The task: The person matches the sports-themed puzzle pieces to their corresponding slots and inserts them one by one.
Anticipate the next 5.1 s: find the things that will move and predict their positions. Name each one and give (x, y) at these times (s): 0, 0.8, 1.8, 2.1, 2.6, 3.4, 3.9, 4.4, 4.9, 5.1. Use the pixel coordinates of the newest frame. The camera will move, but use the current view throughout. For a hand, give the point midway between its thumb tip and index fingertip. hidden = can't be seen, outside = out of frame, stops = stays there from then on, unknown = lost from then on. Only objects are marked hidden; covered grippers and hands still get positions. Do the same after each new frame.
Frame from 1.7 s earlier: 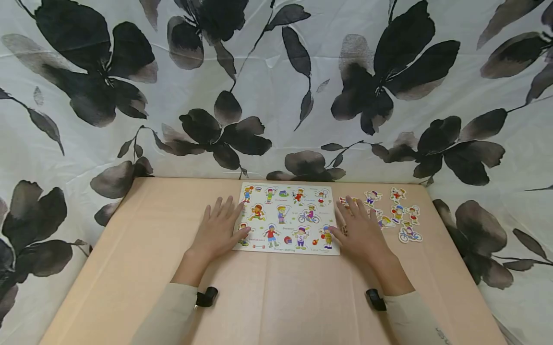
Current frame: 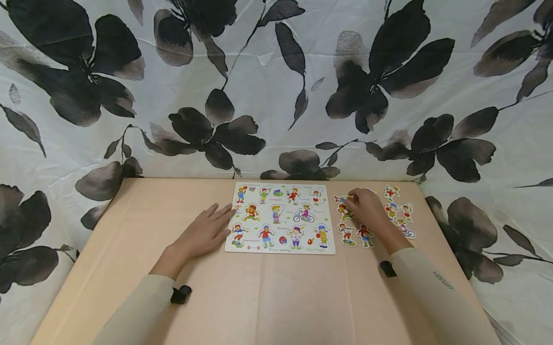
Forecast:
basketball player puzzle piece: (344, 199) (340, 199) (265, 194) (249, 195) (240, 195) stops
right hand: (346, 200) (340, 197) (266, 190) (250, 191) (237, 191) (248, 192) (289, 191) (325, 196) (354, 204) (364, 207)

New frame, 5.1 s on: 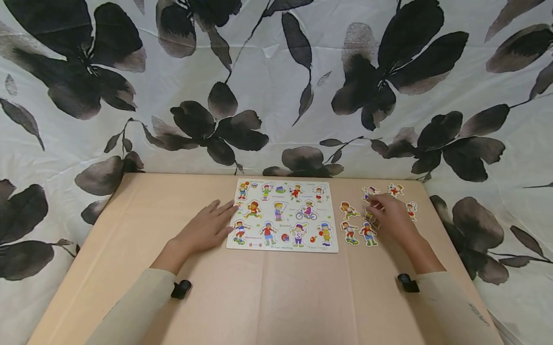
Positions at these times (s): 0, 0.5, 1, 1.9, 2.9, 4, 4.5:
green-shirted racket player puzzle piece: (369, 213) (369, 213) (370, 212) (320, 199) (267, 194) stops
right hand: (368, 205) (373, 212) (370, 213) (319, 195) (267, 192) (270, 189) (293, 191)

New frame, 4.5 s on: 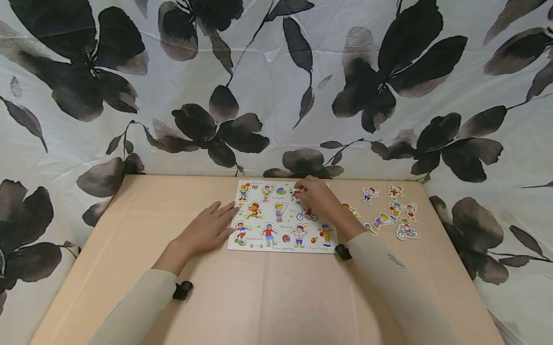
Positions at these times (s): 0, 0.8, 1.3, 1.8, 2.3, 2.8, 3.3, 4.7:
red-shirted soccer player puzzle piece: (395, 192) (395, 192) (395, 192) (395, 192) (395, 195) (395, 193) (384, 194) (304, 198)
right hand: (293, 192) (341, 203) (378, 199) (402, 194) (399, 195) (400, 192) (389, 190) (305, 193)

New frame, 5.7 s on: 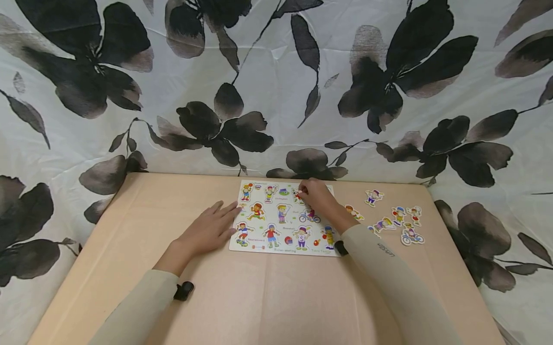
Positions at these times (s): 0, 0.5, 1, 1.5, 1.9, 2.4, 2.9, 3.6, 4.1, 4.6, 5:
table tennis player puzzle piece: (415, 216) (415, 216) (415, 216) (415, 216) (415, 216) (415, 216) (415, 215) (393, 206) (359, 201) (332, 196) (324, 196)
right hand: (298, 194) (306, 193) (330, 198) (355, 205) (390, 209) (414, 214) (419, 216) (396, 207) (360, 203) (332, 196) (324, 196)

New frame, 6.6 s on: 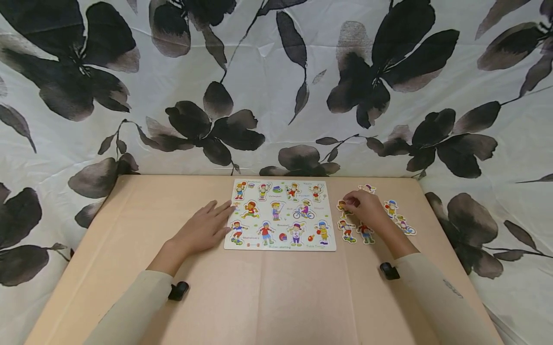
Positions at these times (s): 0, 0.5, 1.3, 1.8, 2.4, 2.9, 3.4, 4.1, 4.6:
orange-shirted runner puzzle piece: (344, 208) (345, 208) (309, 204) (279, 205) (252, 209) stops
right hand: (343, 204) (344, 209) (312, 205) (278, 207) (253, 209) (247, 212) (247, 212) (284, 206) (335, 209)

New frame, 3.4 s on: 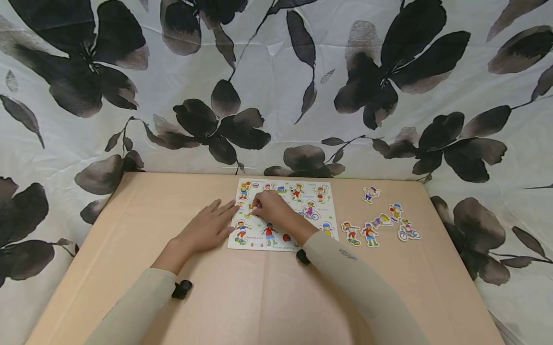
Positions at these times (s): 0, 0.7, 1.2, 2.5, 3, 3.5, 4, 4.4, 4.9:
purple-clad blond athlete puzzle piece: (381, 220) (381, 220) (381, 220) (381, 220) (383, 219) (362, 211) (320, 208) (295, 207) (283, 208)
right hand: (251, 211) (289, 206) (339, 210) (384, 223) (382, 222) (362, 212) (319, 206) (293, 208) (279, 210)

